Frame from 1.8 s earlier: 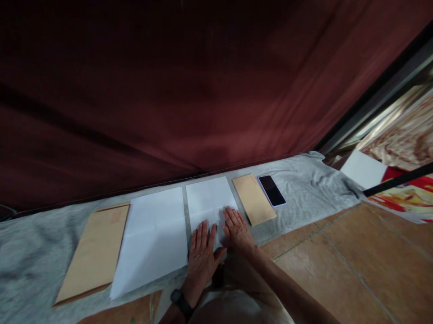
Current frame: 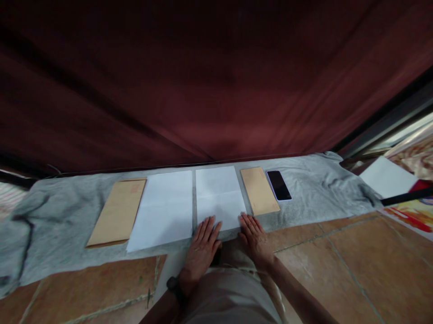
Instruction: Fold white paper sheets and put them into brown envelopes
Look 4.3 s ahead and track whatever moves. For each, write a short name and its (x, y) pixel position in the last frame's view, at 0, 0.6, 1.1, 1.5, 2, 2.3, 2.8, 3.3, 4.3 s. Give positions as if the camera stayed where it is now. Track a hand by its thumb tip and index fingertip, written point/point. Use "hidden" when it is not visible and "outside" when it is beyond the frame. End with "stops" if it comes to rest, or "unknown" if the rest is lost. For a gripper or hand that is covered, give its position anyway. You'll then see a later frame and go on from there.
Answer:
left hand: (217, 241)/(221, 224) (223, 244)/(222, 223) (227, 221)/(227, 206) (223, 196)/(218, 185) (211, 189)/(206, 179) (222, 218)/(224, 204) (216, 237)/(219, 220) (215, 240)/(215, 221) (213, 232)/(226, 217)
right hand: (242, 234)/(239, 218) (245, 237)/(242, 221) (231, 236)/(227, 221) (228, 236)/(222, 223) (229, 236)/(222, 223) (227, 236)/(221, 224) (231, 236)/(225, 223) (247, 238)/(243, 222) (237, 232)/(227, 223)

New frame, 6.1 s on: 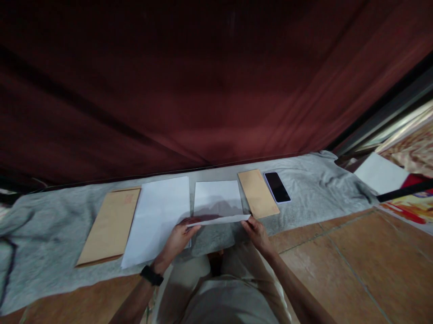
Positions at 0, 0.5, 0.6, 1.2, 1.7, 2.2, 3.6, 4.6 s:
left hand: (199, 225)/(201, 224) (197, 214)/(194, 224) (196, 211)/(194, 220) (195, 205)/(194, 211) (193, 203)/(192, 205) (194, 201)/(192, 203) stops
right hand: (243, 221)/(240, 224) (241, 208)/(240, 215) (241, 205)/(240, 213) (238, 201)/(238, 206) (236, 197)/(239, 201) (236, 195)/(239, 199) (238, 197)/(240, 200) (239, 198)/(241, 200)

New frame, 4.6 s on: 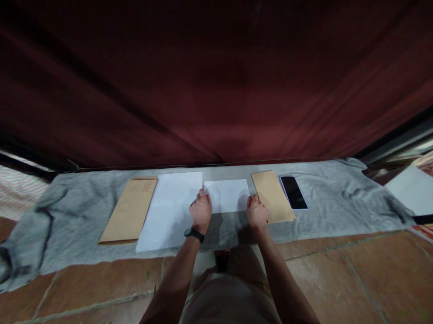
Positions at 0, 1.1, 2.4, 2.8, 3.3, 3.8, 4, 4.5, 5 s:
left hand: (206, 196)/(203, 196) (230, 218)/(234, 203) (223, 207)/(230, 198) (227, 200)/(228, 190) (223, 193)/(218, 182) (224, 189)/(220, 179) (221, 188)/(214, 179) (227, 199)/(224, 187) unknown
right hand: (251, 199)/(253, 201) (230, 207)/(229, 197) (232, 203)/(230, 194) (231, 197)/(229, 188) (237, 193)/(238, 184) (229, 188)/(230, 179) (234, 187)/(234, 178) stops

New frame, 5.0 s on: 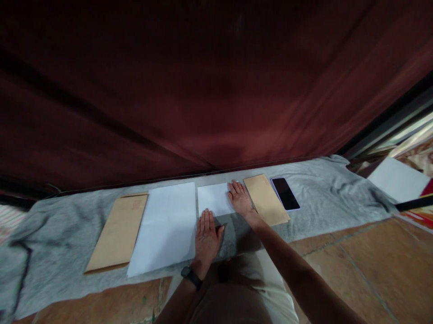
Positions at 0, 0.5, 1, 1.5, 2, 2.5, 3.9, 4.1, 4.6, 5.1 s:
right hand: (230, 193)/(230, 184) (230, 223)/(229, 210) (233, 223)/(232, 210) (233, 222)/(232, 209) (236, 210)/(240, 199) (239, 197)/(240, 195) (241, 197)/(239, 195) (240, 204)/(241, 192) (231, 210)/(231, 199) (231, 210)/(231, 198)

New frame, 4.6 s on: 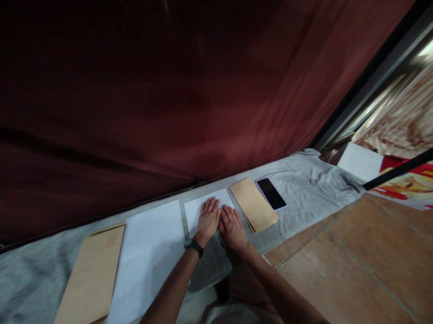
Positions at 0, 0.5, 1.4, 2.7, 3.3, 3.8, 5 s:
left hand: (218, 210)/(218, 201) (214, 206)/(212, 195) (202, 208)/(196, 199) (210, 225)/(201, 213) (209, 225)/(201, 214) (210, 225)/(201, 214) (205, 231)/(193, 217)
right hand: (221, 222)/(220, 211) (221, 223)/(220, 210) (215, 202)/(215, 193) (214, 207)/(214, 196) (224, 207)/(228, 197) (227, 203)/(226, 206) (223, 241)/(222, 243)

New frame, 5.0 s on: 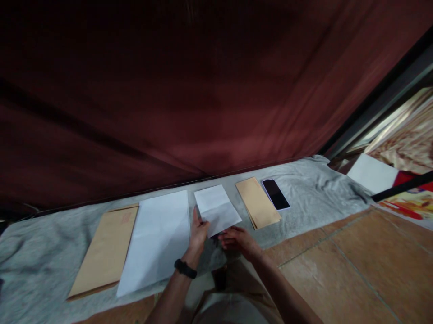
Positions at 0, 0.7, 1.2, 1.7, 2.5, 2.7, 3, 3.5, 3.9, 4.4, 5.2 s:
left hand: (210, 220)/(199, 207) (207, 219)/(195, 207) (205, 220)/(198, 206) (216, 205)/(212, 195) (219, 224)/(216, 212) (221, 232)/(219, 218) (220, 236)/(220, 222) (226, 217)/(226, 206) (219, 207)/(217, 196) (223, 214)/(222, 203) (211, 203)/(208, 193)
right hand: (226, 230)/(224, 233) (236, 207)/(231, 205) (213, 211)/(208, 204) (214, 208)/(211, 198) (220, 198)/(219, 189) (218, 208)/(216, 198) (223, 222)/(220, 211) (228, 229)/(222, 216) stops

